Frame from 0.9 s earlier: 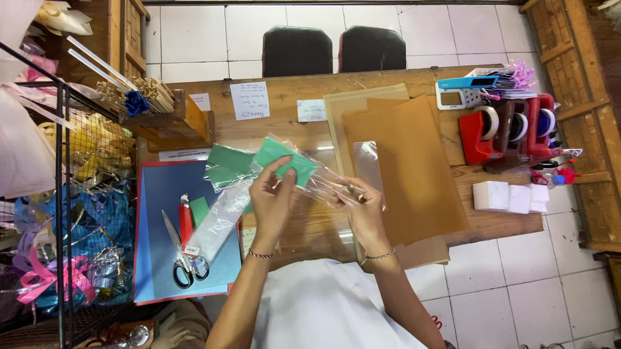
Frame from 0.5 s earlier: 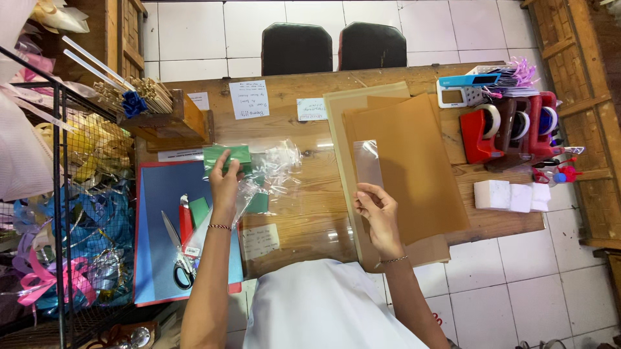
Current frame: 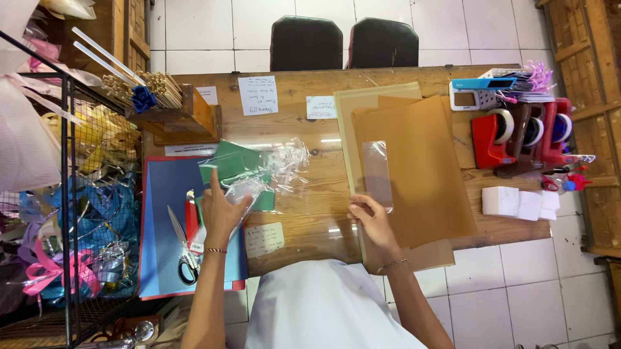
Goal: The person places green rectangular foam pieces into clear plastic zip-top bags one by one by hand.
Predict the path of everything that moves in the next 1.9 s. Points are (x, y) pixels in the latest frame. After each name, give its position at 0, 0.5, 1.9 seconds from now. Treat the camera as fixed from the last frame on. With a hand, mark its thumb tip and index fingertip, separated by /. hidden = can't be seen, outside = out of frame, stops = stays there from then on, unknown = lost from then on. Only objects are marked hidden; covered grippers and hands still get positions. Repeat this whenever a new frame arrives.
green foam piece in clear bag: (233, 163) (235, 167) (332, 200)
pile of bagged green foam pieces: (245, 167) (233, 162) (339, 204)
pack of clear plastic bags: (225, 211) (216, 226) (227, 252)
left hand: (252, 199)/(215, 170) (248, 229)/(240, 192) (320, 188)/(324, 182)
right hand: (352, 206)/(350, 198) (254, 161)/(251, 141) (351, 203)/(360, 171)

